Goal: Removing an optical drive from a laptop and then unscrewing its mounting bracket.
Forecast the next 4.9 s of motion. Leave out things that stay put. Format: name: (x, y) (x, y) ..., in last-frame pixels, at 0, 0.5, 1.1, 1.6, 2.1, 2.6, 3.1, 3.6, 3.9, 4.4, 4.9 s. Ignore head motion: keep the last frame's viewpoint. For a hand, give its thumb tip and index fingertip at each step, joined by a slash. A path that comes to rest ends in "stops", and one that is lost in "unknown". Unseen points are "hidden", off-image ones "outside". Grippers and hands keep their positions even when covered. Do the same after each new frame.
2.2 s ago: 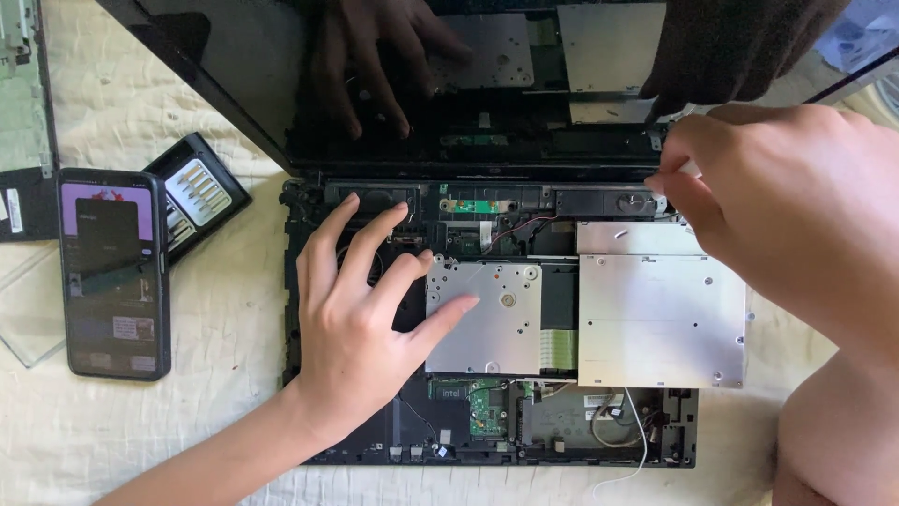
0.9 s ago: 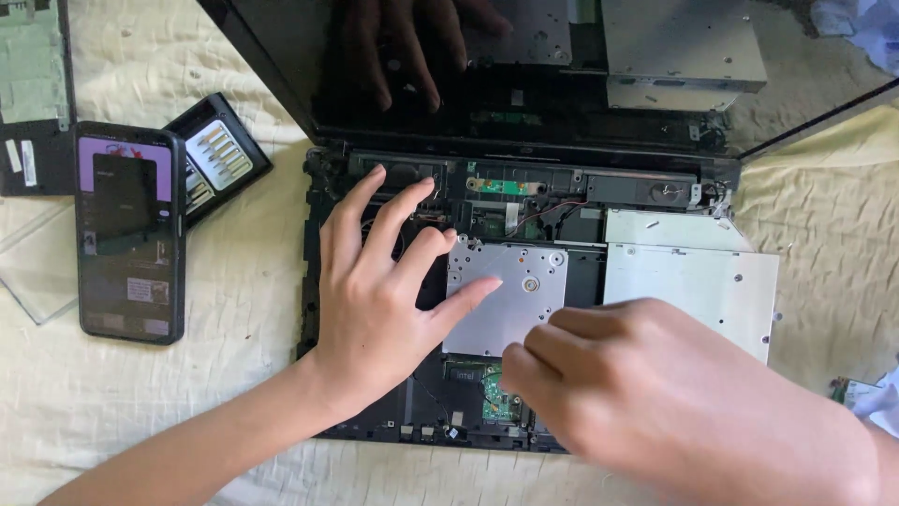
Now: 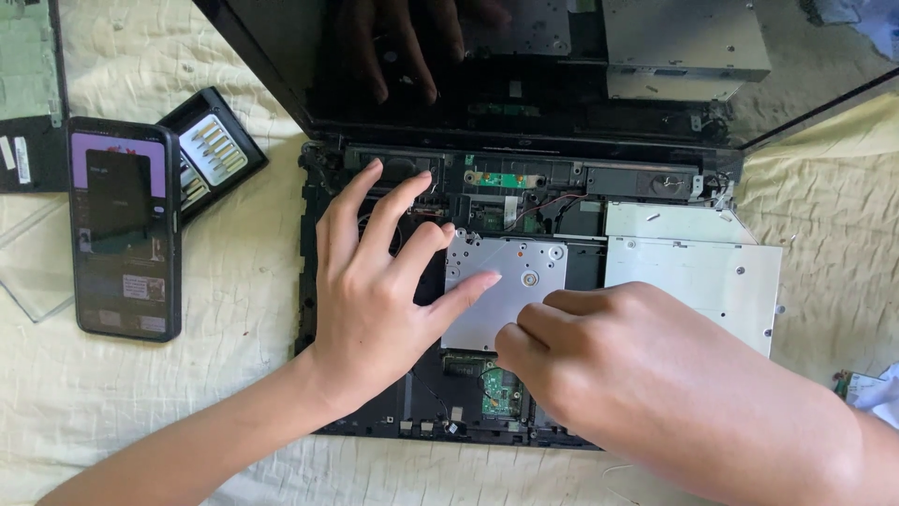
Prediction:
right hand: (571, 380)/(549, 356) (580, 383)/(551, 362) (577, 382)/(554, 368) (552, 378)/(534, 362) (527, 375)/(514, 356) (533, 357)/(527, 330) (480, 360)/(544, 358) (559, 366)/(533, 352) (538, 366)/(538, 357) (543, 362)/(529, 346) (549, 366)/(517, 350)

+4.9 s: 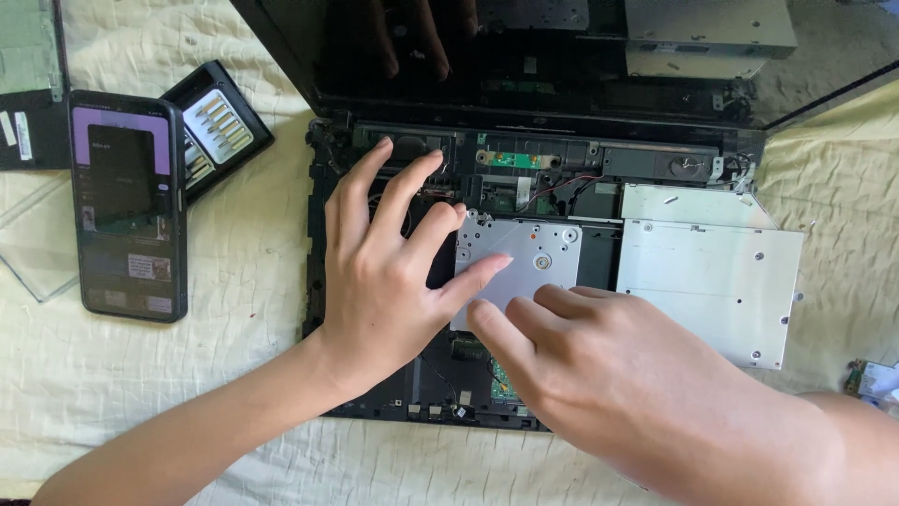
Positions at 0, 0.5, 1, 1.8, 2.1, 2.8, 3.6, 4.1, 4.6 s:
right hand: (560, 353)/(528, 336) (544, 371)/(534, 349) (554, 368)/(526, 340) (549, 365)/(525, 335) (554, 369)/(523, 344) (520, 364)/(524, 341) (525, 367)/(507, 340) (523, 363)/(513, 344) (504, 349)/(530, 338)

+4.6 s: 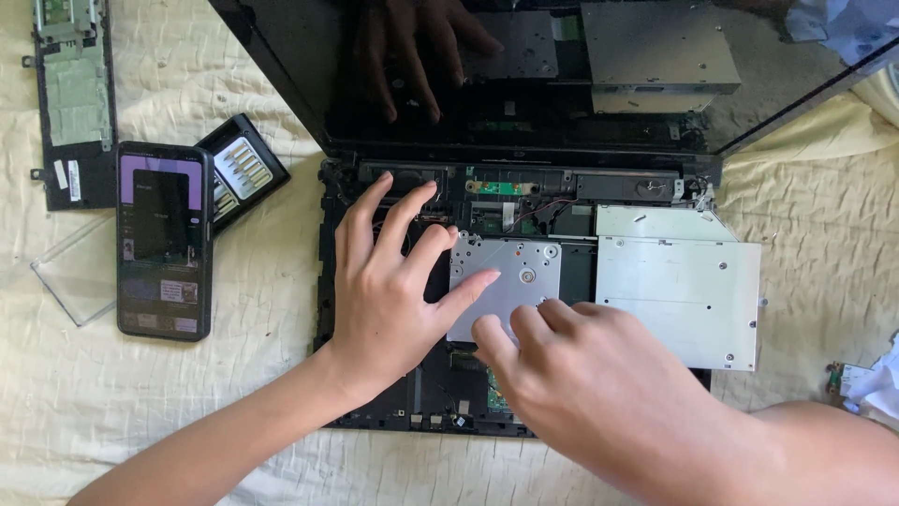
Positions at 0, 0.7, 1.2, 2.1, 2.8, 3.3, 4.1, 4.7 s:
right hand: (497, 360)/(519, 349) (540, 354)/(514, 322) (521, 367)/(503, 343) (497, 365)/(523, 343) (504, 347)/(523, 332) (552, 363)/(518, 340) (549, 362)/(508, 338) (543, 353)/(531, 339)

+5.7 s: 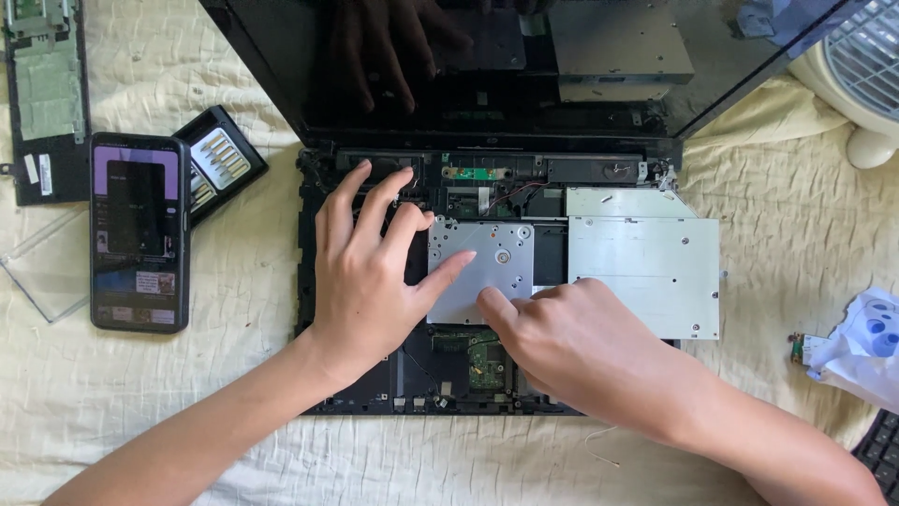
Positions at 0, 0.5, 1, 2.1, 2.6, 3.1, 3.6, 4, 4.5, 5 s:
white precision screwdriver: hidden hidden hidden (684, 195) (680, 196) (680, 197) (753, 212) (657, 269) (626, 265) (611, 280)
left hand: (469, 250)/(425, 228) (470, 251)/(425, 229) (471, 253)/(426, 232) (470, 253)/(428, 230) (471, 253)/(428, 231) (472, 253)/(428, 233) (472, 253)/(428, 232) (470, 252)/(431, 229) (478, 265)/(444, 215) (497, 349)/(495, 249)
right hand: (533, 326)/(508, 310) (523, 322)/(512, 317) (533, 325)/(515, 317) (669, 170)/(662, 159) (670, 171)/(661, 160) (670, 168)/(663, 159) (709, 176)/(707, 162) (616, 285)/(617, 263) (638, 272)/(622, 257) (620, 287)/(602, 261)

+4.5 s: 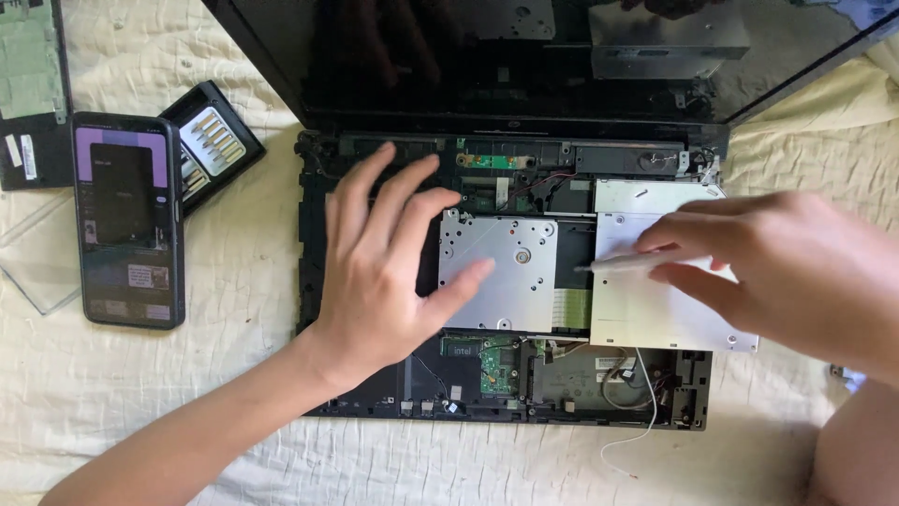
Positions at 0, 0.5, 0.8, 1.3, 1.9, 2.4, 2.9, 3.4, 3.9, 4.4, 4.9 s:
silver perforated metal plate: (497, 273) (495, 275) (493, 280) (495, 280) (501, 283) (508, 289) (503, 282) (488, 269) stops
white precision screwdriver: (655, 259) (638, 275) (630, 281) (629, 272) (633, 273) (633, 272) (629, 263) (605, 251) (572, 247) (566, 239) (568, 252)
left hand: (492, 259)/(455, 202) (509, 346)/(511, 242) (511, 348)/(506, 243) (507, 345)/(509, 253) (504, 346)/(514, 260) (516, 349)/(511, 266) (518, 354)/(484, 255) (505, 355)/(463, 219) (497, 360)/(460, 213) (499, 361)/(446, 209) (498, 364)/(445, 209)
right hand: (668, 267)/(651, 249) (647, 283)/(628, 254) (643, 291)/(639, 271) (642, 281)/(637, 262) (649, 281)/(648, 268) (653, 282)/(657, 276) (644, 274)/(649, 263) (619, 262)/(621, 247) (580, 254)/(594, 253) (568, 246)/(572, 230) (569, 259)/(575, 242)

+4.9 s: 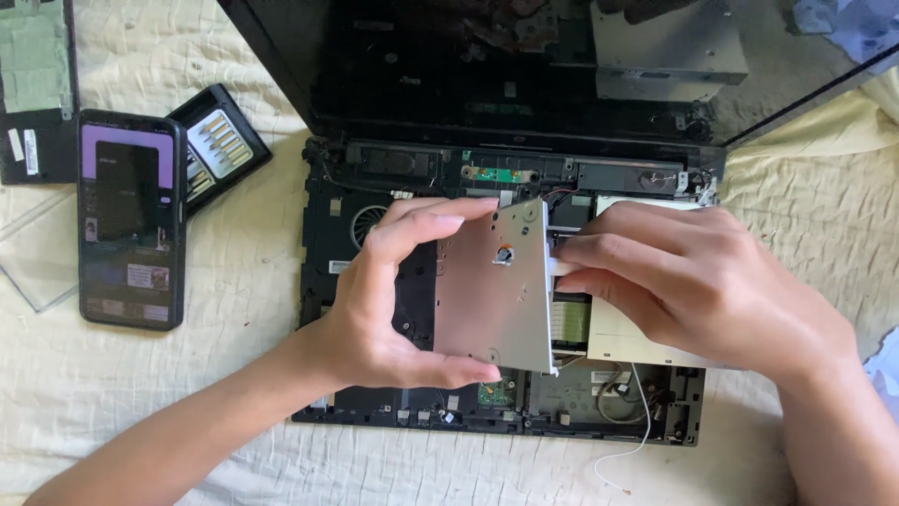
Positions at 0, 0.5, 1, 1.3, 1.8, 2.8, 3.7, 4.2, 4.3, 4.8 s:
silver perforated metal plate: (492, 287) (486, 285) (475, 280) (454, 267) (456, 262) (465, 276) (459, 262) (459, 263) (459, 262) (453, 256)
white precision screwdriver: (570, 266) (561, 275) (559, 289) (595, 270) (606, 259) (597, 279) (594, 279) (594, 280) (594, 271) (577, 302)
left hand: (501, 375)/(454, 222) (493, 378)/(451, 222) (475, 373)/(444, 217) (424, 336)/(442, 207) (380, 249)/(491, 228) (454, 307)/(461, 297) (447, 294)/(457, 275) (449, 297)/(457, 276) (449, 297)/(457, 275) (447, 287)/(458, 259)
right hand: (572, 273)/(578, 257) (571, 278)/(577, 271) (581, 302)/(585, 285) (617, 268)/(616, 248) (622, 260)/(610, 238) (605, 281)/(596, 258) (601, 287)/(589, 271) (596, 282)/(588, 265) (598, 271)/(604, 255) (584, 308)/(590, 289)

